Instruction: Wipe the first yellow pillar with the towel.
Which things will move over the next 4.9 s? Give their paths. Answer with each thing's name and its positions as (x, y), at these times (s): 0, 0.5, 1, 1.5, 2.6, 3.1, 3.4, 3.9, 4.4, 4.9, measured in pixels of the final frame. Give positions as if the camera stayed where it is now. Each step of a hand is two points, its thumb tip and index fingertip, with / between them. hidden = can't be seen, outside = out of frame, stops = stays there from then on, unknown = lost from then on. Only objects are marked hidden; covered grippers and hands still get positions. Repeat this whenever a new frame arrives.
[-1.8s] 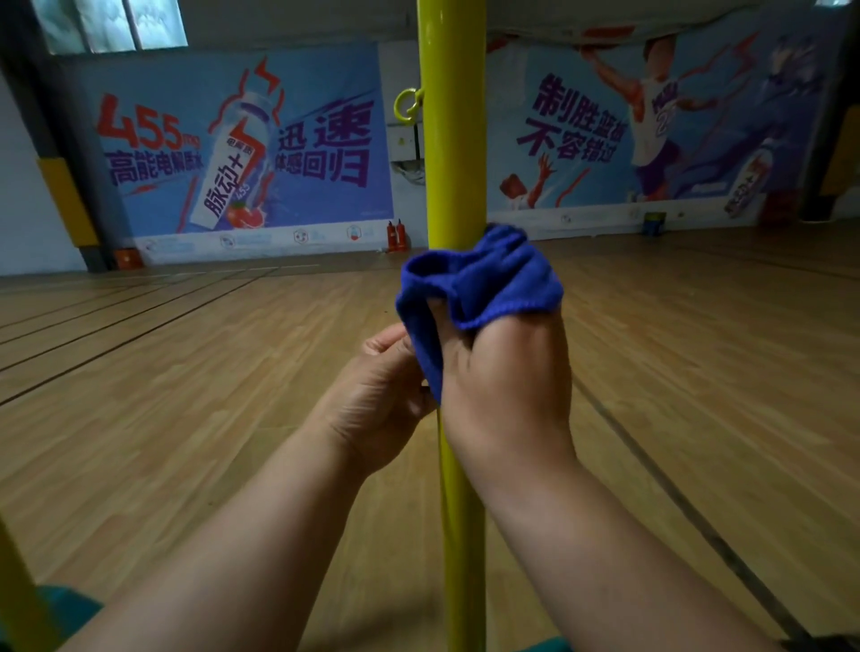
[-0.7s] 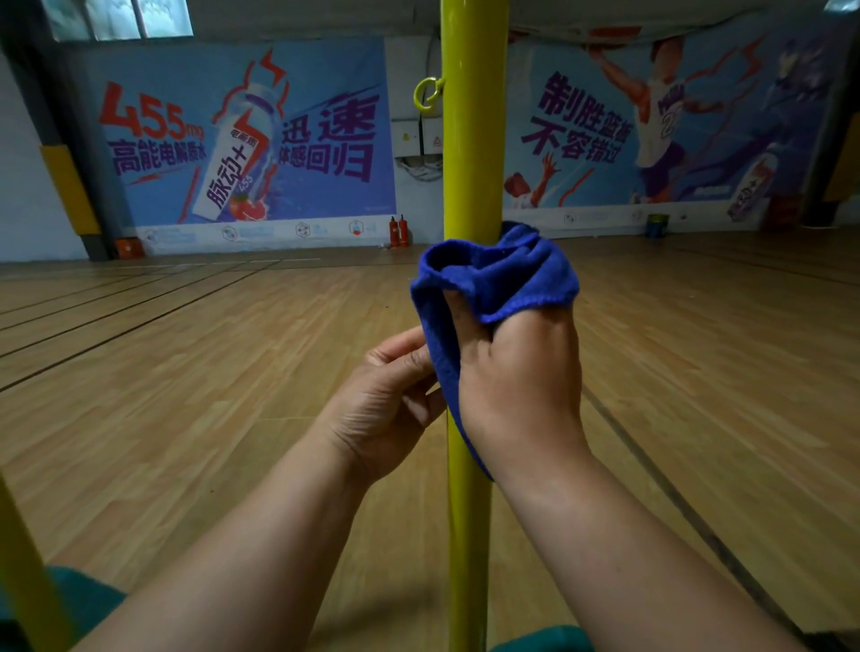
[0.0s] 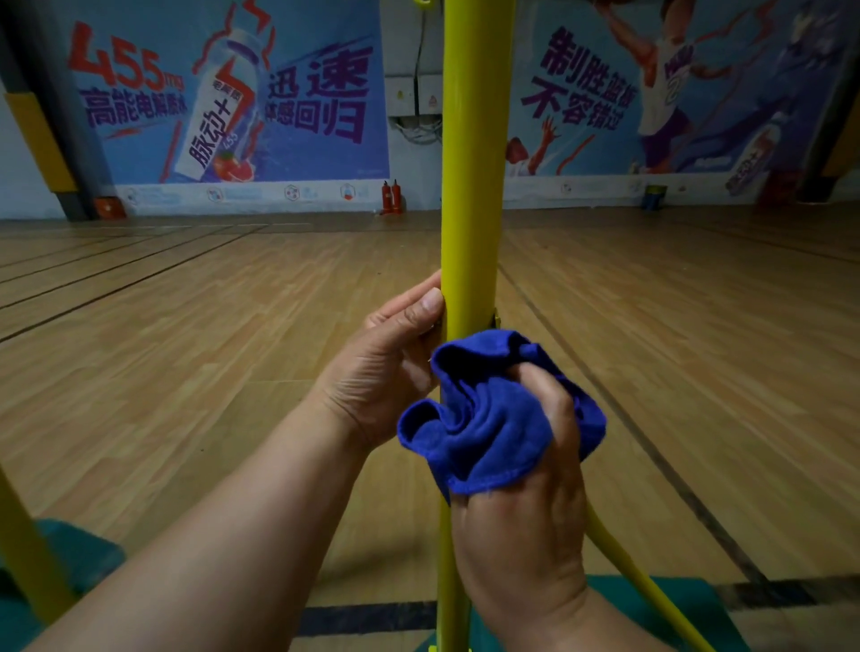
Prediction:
blue towel: (486, 414) (504, 469) (480, 423) (463, 457) (465, 434) (468, 418) (470, 424) (467, 458) (467, 471) (465, 465)
left hand: (458, 305)/(466, 281) (450, 320)/(464, 309) (434, 372)/(445, 329) (418, 376)/(445, 332) (404, 401)/(457, 339) (402, 401)/(454, 337) (404, 401)/(451, 338) (471, 392)/(466, 351) (468, 400)/(471, 350) (465, 400)/(462, 348)
right hand: (439, 412)/(488, 365) (461, 469)/(502, 412) (444, 433)/(461, 382) (441, 461)/(448, 426) (437, 446)/(455, 416) (448, 422)/(455, 392) (443, 434)/(457, 404) (436, 453)/(451, 425) (432, 474)/(448, 447) (434, 466)/(452, 433)

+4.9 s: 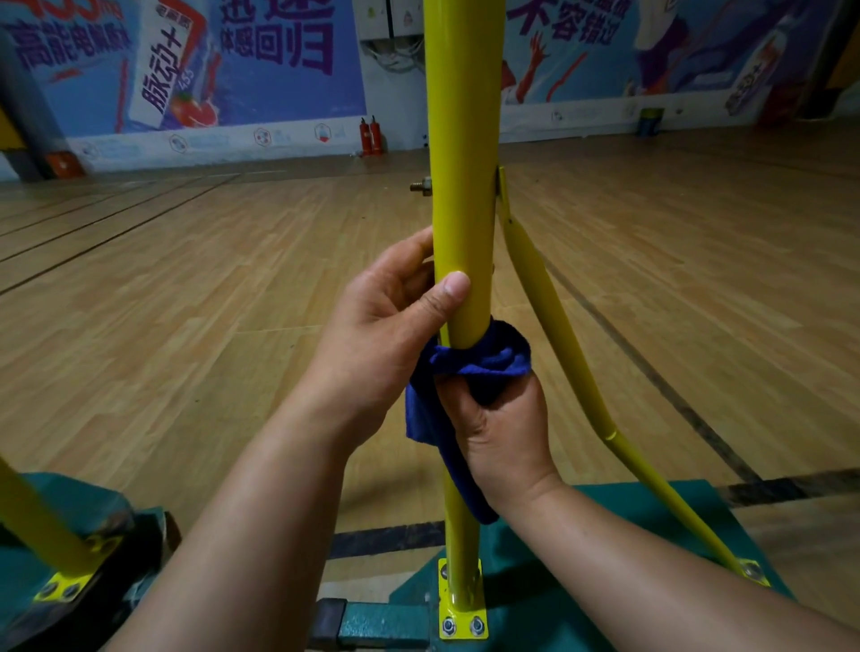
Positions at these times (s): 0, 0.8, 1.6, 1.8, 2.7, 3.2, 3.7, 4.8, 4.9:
blue towel: (464, 366) (470, 352) (464, 416) (465, 406) (462, 435) (465, 419) (465, 439) (466, 457) (465, 447)
left hand: (460, 286)/(454, 235) (461, 278)/(455, 233) (461, 295)/(473, 276) (479, 329)/(471, 277) (483, 352)/(475, 300) (484, 352)/(477, 301) (486, 354)/(480, 309) (491, 395)/(483, 349) (489, 393)/(483, 348)
right hand: (430, 365)/(447, 337) (433, 347)/(451, 323) (425, 414)/(444, 383) (429, 403)/(445, 374) (418, 441)/(443, 397) (416, 422)/(450, 378) (420, 451)/(445, 406) (418, 465)/(445, 426) (418, 455)/(444, 413)

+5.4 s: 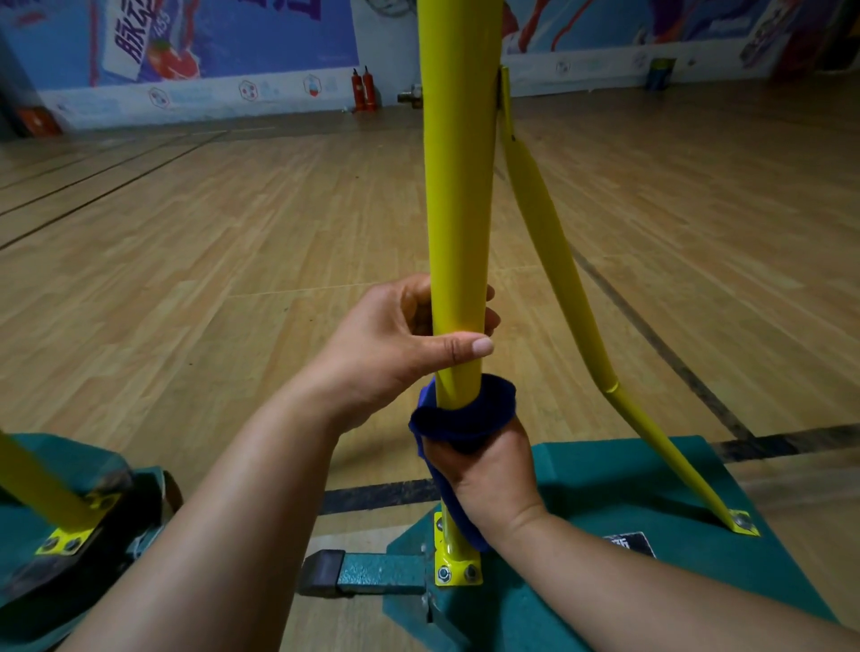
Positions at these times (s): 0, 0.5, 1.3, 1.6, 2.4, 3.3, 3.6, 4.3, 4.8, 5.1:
blue towel: (461, 421) (463, 399) (461, 437) (461, 419) (460, 437) (461, 445) (461, 441) (459, 440) (460, 452) (460, 456)
left hand: (488, 342)/(485, 297) (484, 348)/(483, 304) (488, 371)/(488, 329) (489, 374)/(483, 327) (480, 373)/(483, 330) (474, 393)/(478, 354) (475, 394)/(477, 357) (465, 397)/(473, 362) stops
right hand: (412, 434)/(443, 392) (416, 404)/(442, 360) (413, 459)/(445, 410) (414, 431)/(441, 385) (413, 454)/(447, 408) (417, 465)/(446, 417) (417, 454)/(445, 410) (426, 454)/(446, 431) (436, 489)/(443, 435) (439, 499)/(446, 444)

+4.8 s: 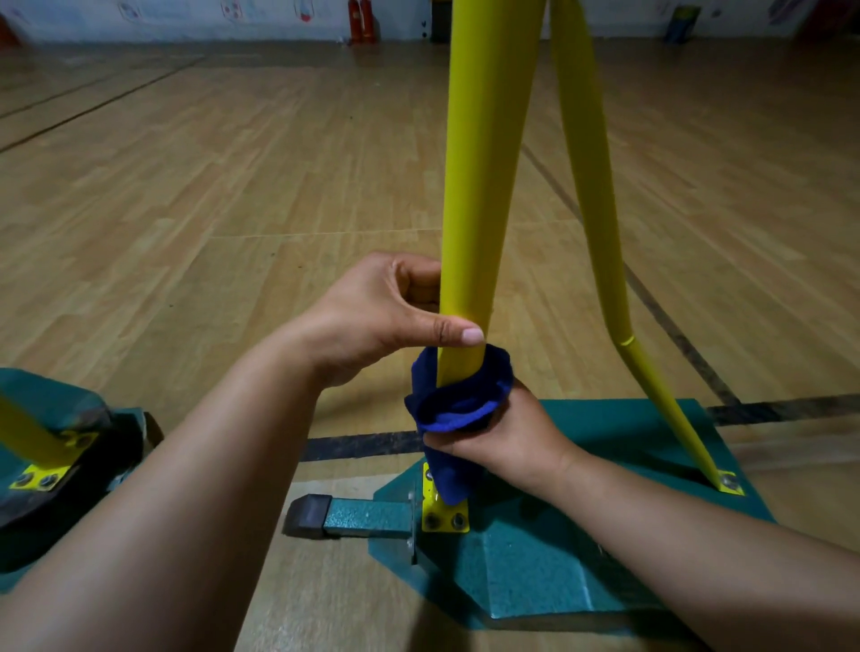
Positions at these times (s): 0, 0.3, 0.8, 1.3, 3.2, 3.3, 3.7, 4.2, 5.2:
blue towel: (457, 402) (457, 407) (462, 390) (456, 414) hidden (456, 423) (457, 439) (464, 419) (465, 432)
left hand: (473, 337)/(478, 303) (474, 341)/(478, 303) (477, 350)/(478, 304) (478, 354)/(479, 307) (475, 382)/(486, 335) (474, 382)/(484, 339) (481, 378)/(484, 345) (493, 367)/(500, 339) (491, 375)/(495, 345)
right hand: (430, 438)/(440, 384) (432, 449)/(442, 393) (413, 419)/(437, 351) (424, 452)/(441, 393) unknown

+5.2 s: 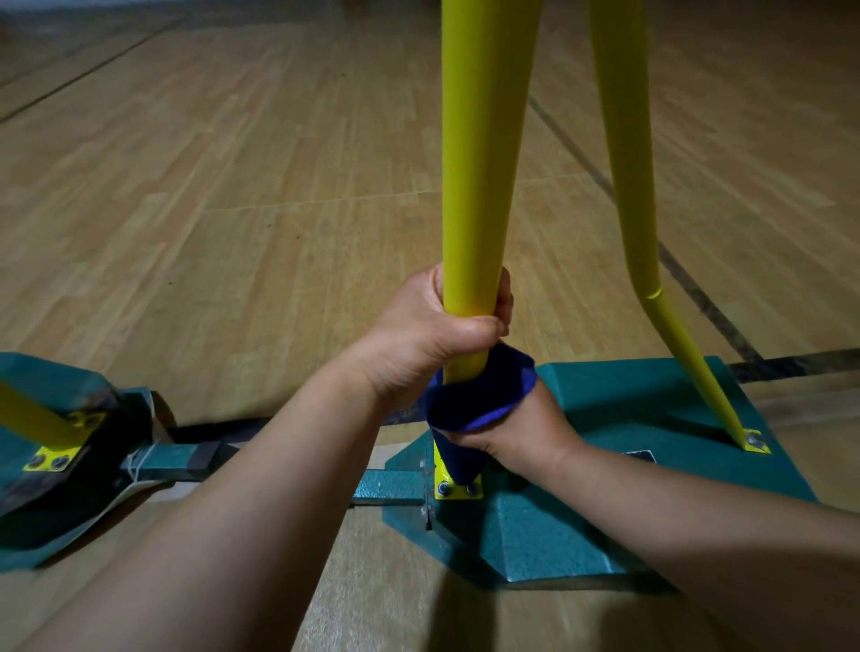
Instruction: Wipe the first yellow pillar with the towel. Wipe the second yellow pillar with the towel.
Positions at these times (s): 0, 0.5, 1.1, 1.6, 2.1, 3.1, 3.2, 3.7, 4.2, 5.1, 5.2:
blue towel: (476, 399) (466, 422) (480, 398) (467, 427) (480, 445) (340, 387) (334, 388) (288, 388) hidden hidden hidden
left hand: (502, 338)/(506, 305) (499, 337)/(506, 302) (500, 336)/(504, 307) (505, 337)/(505, 303) (484, 382)/(495, 320) (306, 400)/(316, 383) (305, 415)/(313, 395) (240, 438)/(259, 410) unknown
right hand: (419, 406)/(452, 371) (427, 448)/(450, 408) (423, 405)/(453, 361) (427, 461)/(457, 411) (461, 454)/(472, 431) (329, 386)/(340, 382) (326, 391)/(333, 390) (266, 396)/(284, 387) unknown

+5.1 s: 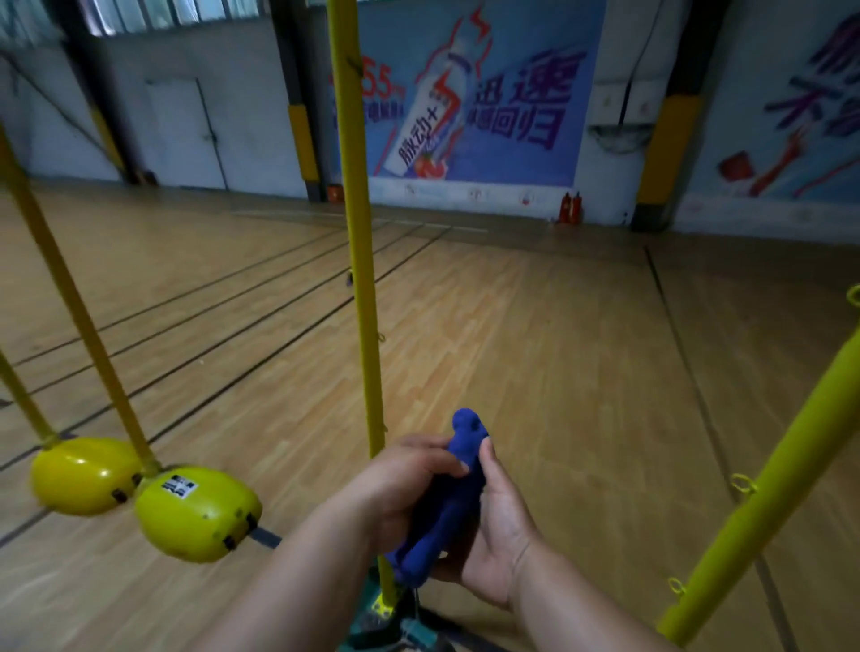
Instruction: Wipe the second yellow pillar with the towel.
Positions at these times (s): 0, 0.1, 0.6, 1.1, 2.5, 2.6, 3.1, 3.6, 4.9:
blue towel: (447, 500) (435, 478) (374, 311) (428, 188) (356, 36) (357, 30) (346, 3) (342, 38) (365, 119)
left hand: (464, 476)/(485, 462) (456, 450)/(477, 433) (296, 269)/(314, 257) (326, 148)/(341, 138) outside outside outside outside outside
right hand: (475, 433)/(419, 472) (465, 404)/(408, 428) (420, 268)/(376, 282) (465, 142)/(435, 160) (331, 42)/(340, 41) (328, 39)/(345, 36) outside (315, 49)/(332, 41) (336, 127)/(356, 121)

